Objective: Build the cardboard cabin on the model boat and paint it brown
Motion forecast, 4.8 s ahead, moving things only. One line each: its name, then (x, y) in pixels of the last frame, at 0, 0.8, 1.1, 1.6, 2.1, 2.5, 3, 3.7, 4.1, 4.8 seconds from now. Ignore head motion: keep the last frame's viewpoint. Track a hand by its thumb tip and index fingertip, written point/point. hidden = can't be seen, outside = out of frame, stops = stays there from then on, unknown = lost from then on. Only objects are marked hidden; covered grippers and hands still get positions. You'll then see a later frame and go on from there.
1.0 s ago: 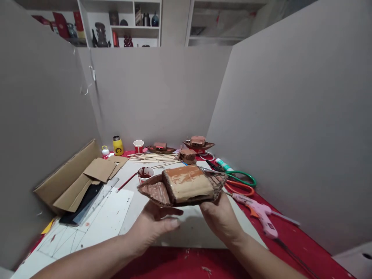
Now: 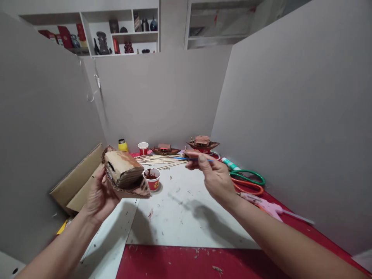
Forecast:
cardboard model boat with cabin: (124, 174) (130, 200) (131, 199) (136, 207) (139, 210) (138, 210) (138, 210) (138, 210) (139, 211) (134, 202)
blue-handled paintbrush: (187, 160) (162, 171) (173, 168) (186, 175) (173, 187) (183, 184) (179, 187) (177, 190) (175, 191) (169, 175)
left hand: (107, 166)/(117, 157) (115, 190)/(124, 186) (117, 190)/(125, 187) (122, 194)/(133, 191) (125, 200)/(143, 190) (122, 202)/(140, 192) (122, 200)/(141, 189) (121, 201)/(141, 189) (123, 203)/(143, 190) (117, 194)/(126, 191)
right hand: (198, 155)/(187, 157) (160, 164)/(159, 166) (169, 162)/(171, 165) (180, 161)/(181, 164) (169, 166)/(169, 170) (177, 165)/(177, 170) (173, 170)/(171, 172) (173, 173)/(171, 175) (171, 173)/(168, 176) (160, 167)/(161, 170)

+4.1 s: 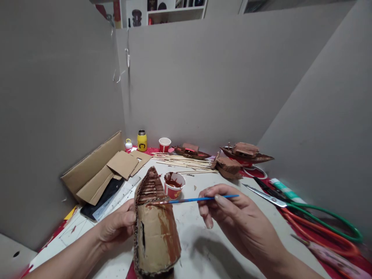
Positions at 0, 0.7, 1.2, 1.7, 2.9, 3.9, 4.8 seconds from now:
cardboard model boat with cabin: (156, 236) (149, 217) (147, 218) (148, 216) (153, 229) (155, 231) (154, 228)
blue-handled paintbrush: (194, 200) (188, 177) (186, 177) (190, 174) (194, 194) (192, 195) (190, 202)
left hand: (136, 220)/(162, 201) (129, 200)/(140, 197) (132, 200)/(149, 189) (133, 196)/(145, 188) (131, 213)/(156, 193) (133, 218)/(159, 197) (136, 213)/(154, 193)
right hand: (217, 195)/(208, 197) (187, 174)/(188, 178) (189, 177)/(189, 179) (194, 175)/(191, 176) (213, 186)/(207, 188) (212, 186)/(206, 190) (206, 194)/(201, 196)

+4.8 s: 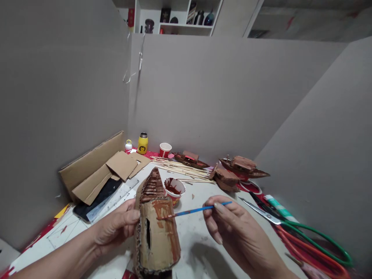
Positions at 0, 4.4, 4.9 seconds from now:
cardboard model boat with cabin: (157, 234) (154, 213) (154, 214)
left hand: (140, 217)/(158, 197) (155, 210)/(151, 189) (155, 212)/(151, 189)

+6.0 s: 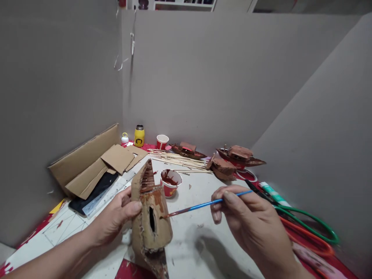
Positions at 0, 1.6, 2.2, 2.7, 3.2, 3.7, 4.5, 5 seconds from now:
cardboard model boat with cabin: (151, 219) (144, 217) (145, 218) (143, 218) (144, 219) (144, 220) (141, 216) (141, 218)
blue-handled paintbrush: (205, 205) (201, 190) (202, 186) (197, 187) (196, 187) (199, 188) (191, 209) (189, 213)
left hand: (142, 202)/(152, 188) (139, 190)/(151, 191) (143, 194)/(152, 192) (138, 191)/(152, 194) (138, 192)/(151, 195) (136, 193)/(149, 194) (132, 190)/(149, 192) (132, 191)/(150, 195)
right hand: (225, 192)/(219, 198) (224, 181)/(215, 185) (220, 180)/(215, 188) (219, 180)/(210, 181) (219, 184)/(210, 183) (223, 187)/(214, 186) (211, 198)/(203, 199) (211, 200)/(204, 205)

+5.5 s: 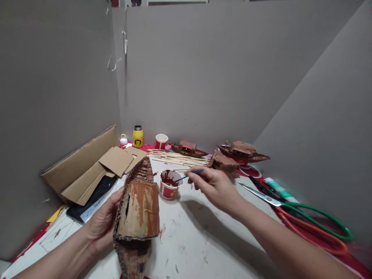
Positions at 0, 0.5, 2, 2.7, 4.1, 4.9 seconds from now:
cardboard model boat with cabin: (137, 215) (137, 216) (142, 211) (145, 215) (145, 214) (142, 216)
blue-handled paintbrush: (185, 177) (183, 177) (205, 166) (184, 190) (184, 215) (186, 207)
right hand: (186, 172)/(186, 180) (183, 174)/(180, 179) (224, 165)/(219, 168) (201, 182)/(195, 185) (202, 201)/(197, 206) (201, 198)/(195, 202)

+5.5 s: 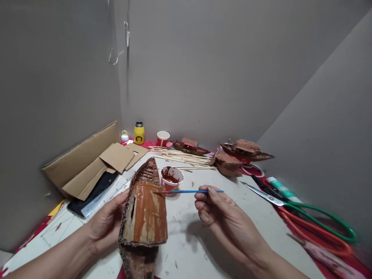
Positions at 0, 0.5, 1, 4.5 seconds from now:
blue-handled paintbrush: (189, 191) (184, 211) (188, 198) hidden
left hand: (133, 194)/(147, 194) (130, 189)/(146, 190) (132, 194)/(147, 195) (146, 199)/(153, 185)
right hand: (209, 190)/(201, 189) (201, 201)/(194, 203) (207, 194)/(200, 193) unknown

